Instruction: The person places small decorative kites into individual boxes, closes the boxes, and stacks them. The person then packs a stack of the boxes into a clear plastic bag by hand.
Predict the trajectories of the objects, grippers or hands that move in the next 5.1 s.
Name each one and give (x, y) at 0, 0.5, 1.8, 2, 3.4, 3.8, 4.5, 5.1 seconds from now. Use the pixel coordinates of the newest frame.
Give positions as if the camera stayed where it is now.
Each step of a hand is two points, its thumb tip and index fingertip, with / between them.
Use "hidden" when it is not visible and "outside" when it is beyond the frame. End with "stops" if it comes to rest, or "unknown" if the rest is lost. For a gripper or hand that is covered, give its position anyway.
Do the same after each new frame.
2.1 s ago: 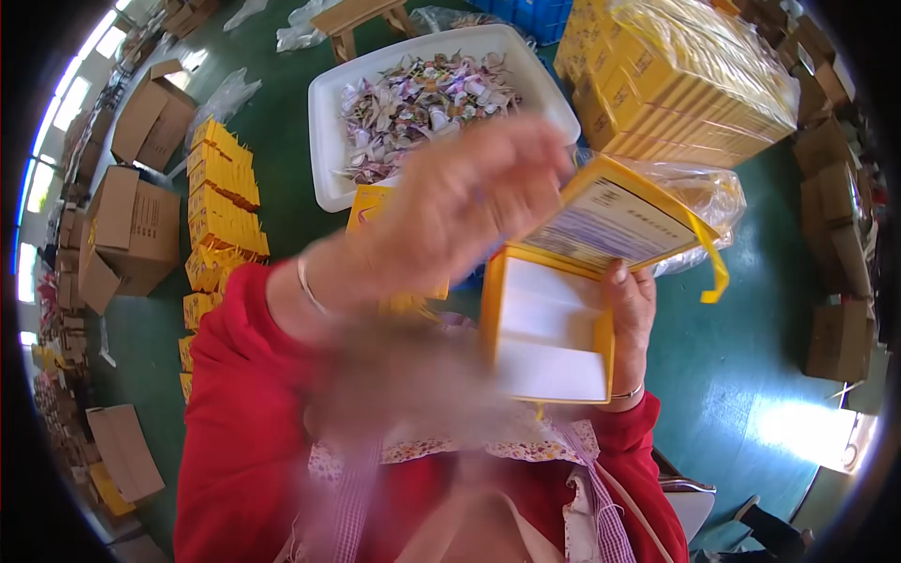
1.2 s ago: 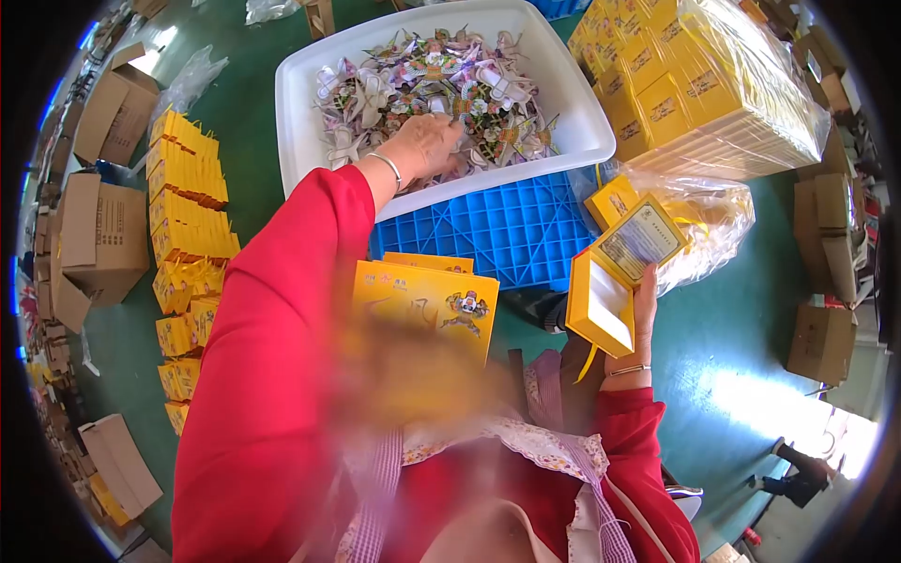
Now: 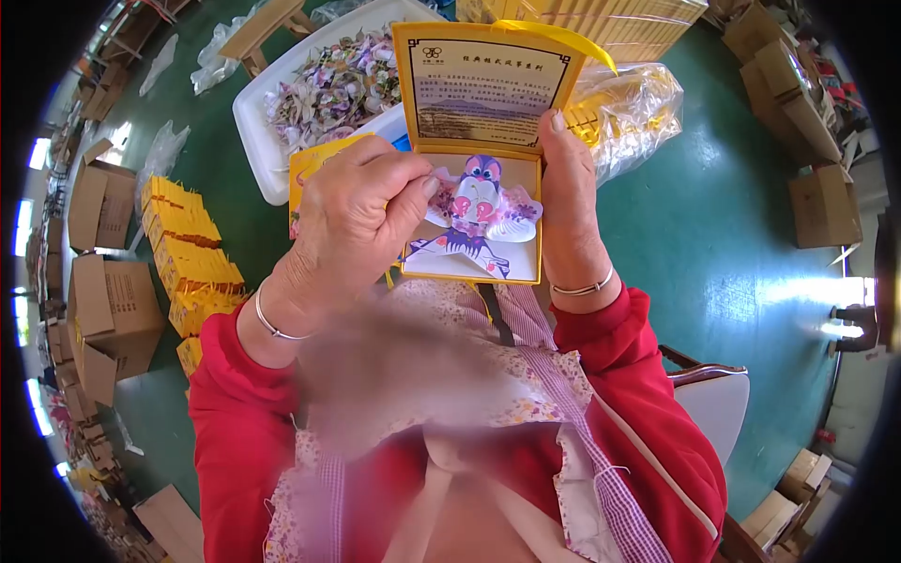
yellow kite gift box: (479, 176) (461, 195) (413, 297) (360, 241) (400, 183) (408, 161) (376, 154) (253, 200)
small purple swallow kite: (474, 214) (454, 231) hidden hidden hidden hidden hidden hidden
stack of yellow gift boxes: (315, 169) (315, 169) (315, 169) (315, 169) (352, 210) (370, 214) (333, 210) (235, 251)
left hand: (428, 182)/(427, 169) (402, 209)/(399, 195) (356, 301)/(359, 251) (295, 243)/(292, 201) (322, 198)/(351, 190) (330, 194)/(361, 187) (296, 205)/(328, 195) (215, 252)/(232, 234)
right hand: (550, 108)/(498, 107) (521, 120)/(472, 123) (433, 238)/(430, 205) (439, 148)/(384, 151) unknown

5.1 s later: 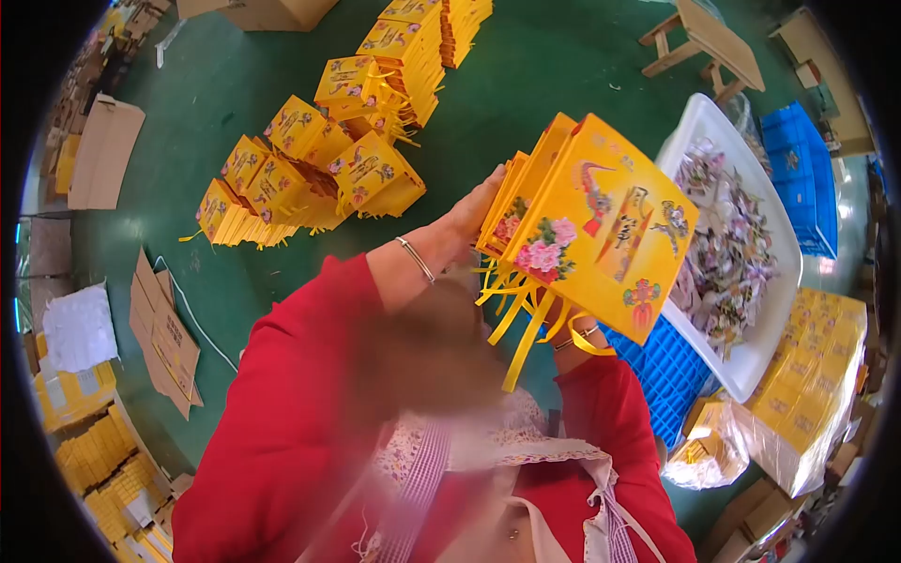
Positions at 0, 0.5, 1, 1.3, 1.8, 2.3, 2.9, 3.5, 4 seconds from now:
yellow kite gift box: (612, 228) (529, 193) (496, 194) (501, 201) (475, 170) (446, 139) (429, 111) (610, 170) hidden
stack of yellow gift boxes: (521, 204) (472, 192) (451, 189) (452, 189) (457, 183) (463, 177) (442, 136) (466, 164) (466, 164)
left hand: (506, 167)/(545, 187) (479, 152)/(505, 159) (464, 167)/(485, 173) (461, 173)/(480, 180) (469, 204)/(476, 186) (439, 171)/(448, 139) (429, 155)/(429, 127) (574, 323)/(598, 280) unknown

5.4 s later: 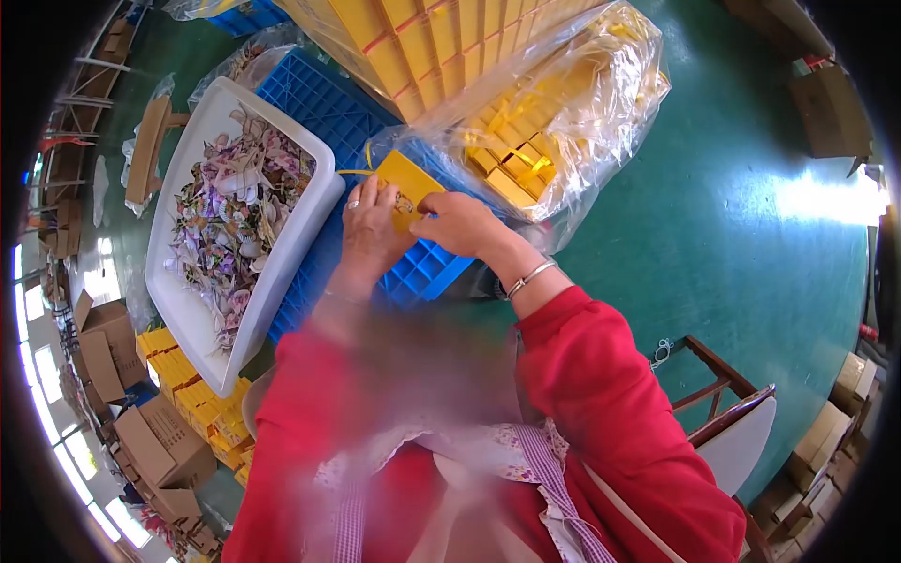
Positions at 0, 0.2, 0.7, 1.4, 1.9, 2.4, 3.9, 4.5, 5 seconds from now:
yellow kite gift box: (405, 190) (409, 214) (419, 211) (419, 211) (419, 211) (419, 211) hidden hidden hidden
yellow kite gift box: hidden hidden (515, 177) (520, 153) (385, 231) (405, 243) (389, 212) hidden hidden
yellow kite gift box: hidden hidden hidden hidden hidden hidden (435, 156) (385, 200) (419, 211)
clear plastic bag: (563, 120) (563, 120) (563, 120) (563, 120) (563, 120) (563, 120) (563, 120) (563, 120) (583, 86)
left hand: (417, 220)/(395, 183) (405, 248)/(393, 216) (517, 180)/(513, 173) (492, 195)/(511, 158) (351, 235)/(347, 225) (392, 232)/(364, 220) (393, 212)/(365, 197) (364, 222)/(367, 207) (437, 247)/(437, 221)
right hand: (415, 227)/(427, 213) (446, 198)/(457, 188) (564, 160)/(570, 156) (564, 127)/(548, 130) (514, 142)/(506, 145) (432, 227)/(443, 217) (472, 158)/(452, 161) (427, 195)/(433, 203) (610, 55)/(623, 50)

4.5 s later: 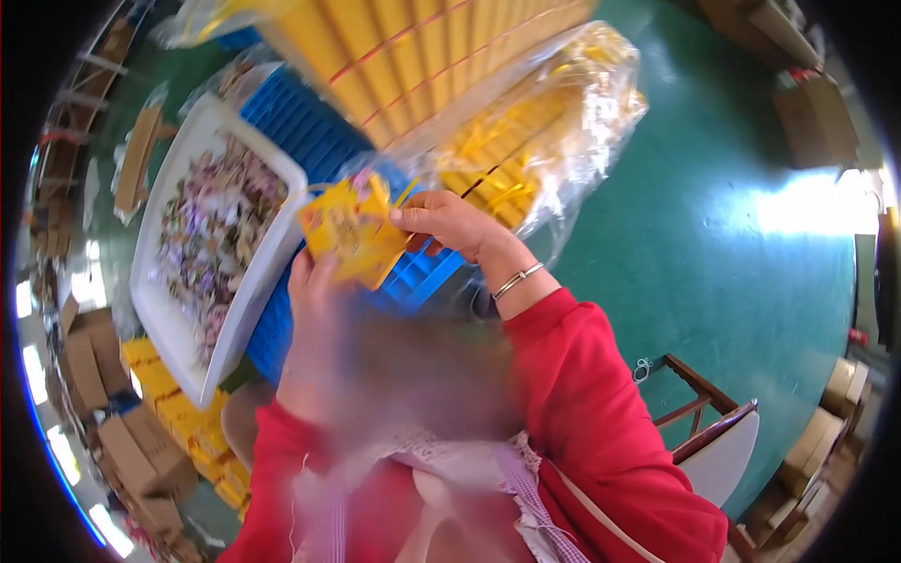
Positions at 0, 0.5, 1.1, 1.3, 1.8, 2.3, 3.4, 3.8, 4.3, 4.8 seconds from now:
yellow kite gift box: (352, 225) (387, 236) (387, 236) (387, 236) (387, 236) hidden hidden hidden hidden hidden
clear plastic bag: (542, 141) (559, 106) (594, 98) (597, 92) (600, 86) stops
left hand: (330, 247)/(335, 232) (401, 272)/(400, 246) (588, 42)/(587, 35) (583, 40)/(583, 28) (588, 28)/(584, 30) (567, 77)/(577, 61) (556, 90)/(565, 73) (557, 91)/(575, 74) (547, 90)/(567, 82) (545, 94)/(571, 79)
right hand: (390, 222)/(398, 228) (583, 77)/(597, 71) (592, 81)/(592, 74) (566, 81)/(567, 76) (587, 78)/(597, 64) (582, 84)/(584, 77) (591, 66)/(590, 59) (591, 77)/(595, 71) (596, 76)/(599, 68) (603, 67)/(607, 60)

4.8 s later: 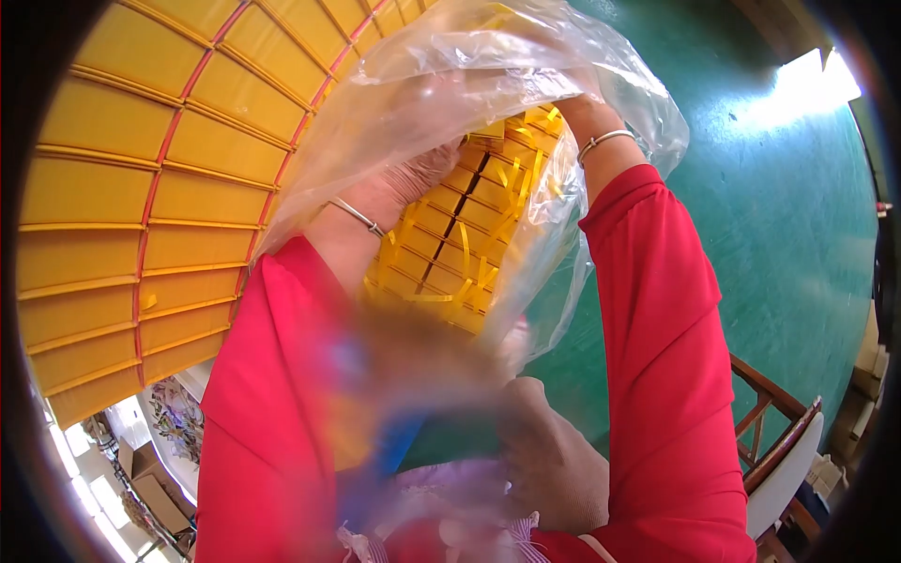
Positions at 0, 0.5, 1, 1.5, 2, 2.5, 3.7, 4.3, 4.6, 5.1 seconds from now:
stack of yellow gift boxes: hidden hidden hidden (509, 105) (510, 144) (482, 414) (312, 466) (276, 469) (278, 478) (278, 478)
clear plastic bag: (507, 101) (507, 101) (557, 74) (550, 87) (511, 151) (511, 151) (511, 151) (511, 151) (507, 150) (512, 138)
left hand: (448, 140)/(475, 99) (486, 164)/(506, 112) (501, 118)/(519, 50) (493, 136)/(523, 62) (487, 156)/(528, 98) (452, 481)/(473, 487) (290, 559)/(289, 499) (228, 521)/(176, 466) outside (320, 558)/(309, 553)
right hand: (522, 49)/(525, 35) (535, 72)/(532, 54) outside (536, 19)/(526, 2) (539, 85)/(525, 61) (521, 540)/(511, 503) (313, 474)/(304, 471) (349, 402)/(367, 368) (461, 241)/(470, 227) outside

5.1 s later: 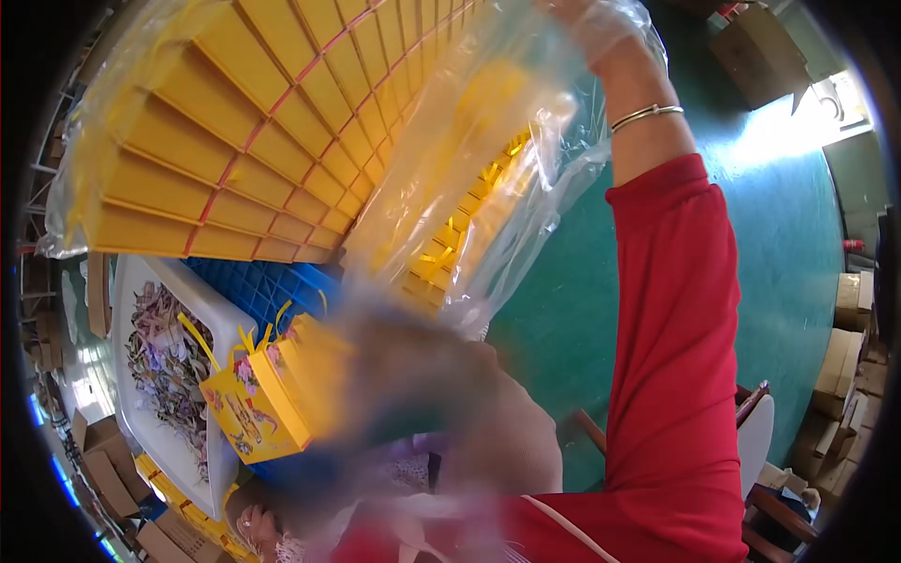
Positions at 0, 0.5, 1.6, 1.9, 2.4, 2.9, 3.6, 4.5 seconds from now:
yellow kite gift box: hidden hidden (472, 257) (510, 352) (360, 537) (233, 445) (240, 420) (240, 420)
clear plastic bag: (493, 148) (489, 148) (500, 174) (500, 174) (500, 174) (500, 174) (482, 179) (493, 198)
left hand: (281, 524)/(271, 518) (274, 517)/(266, 512) (278, 472)/(270, 467) (283, 487)/(274, 483) (293, 547)/(283, 544) (291, 552)/(283, 549) (308, 529)/(303, 526) (358, 222)/(306, 179)
right hand: (520, 35)/(537, 24) (504, 134)/(531, 123) (502, 258)/(515, 236) (554, 398)/(566, 360) outside (273, 516)/(251, 524) (467, 302)/(481, 279) (452, 292)/(443, 270)

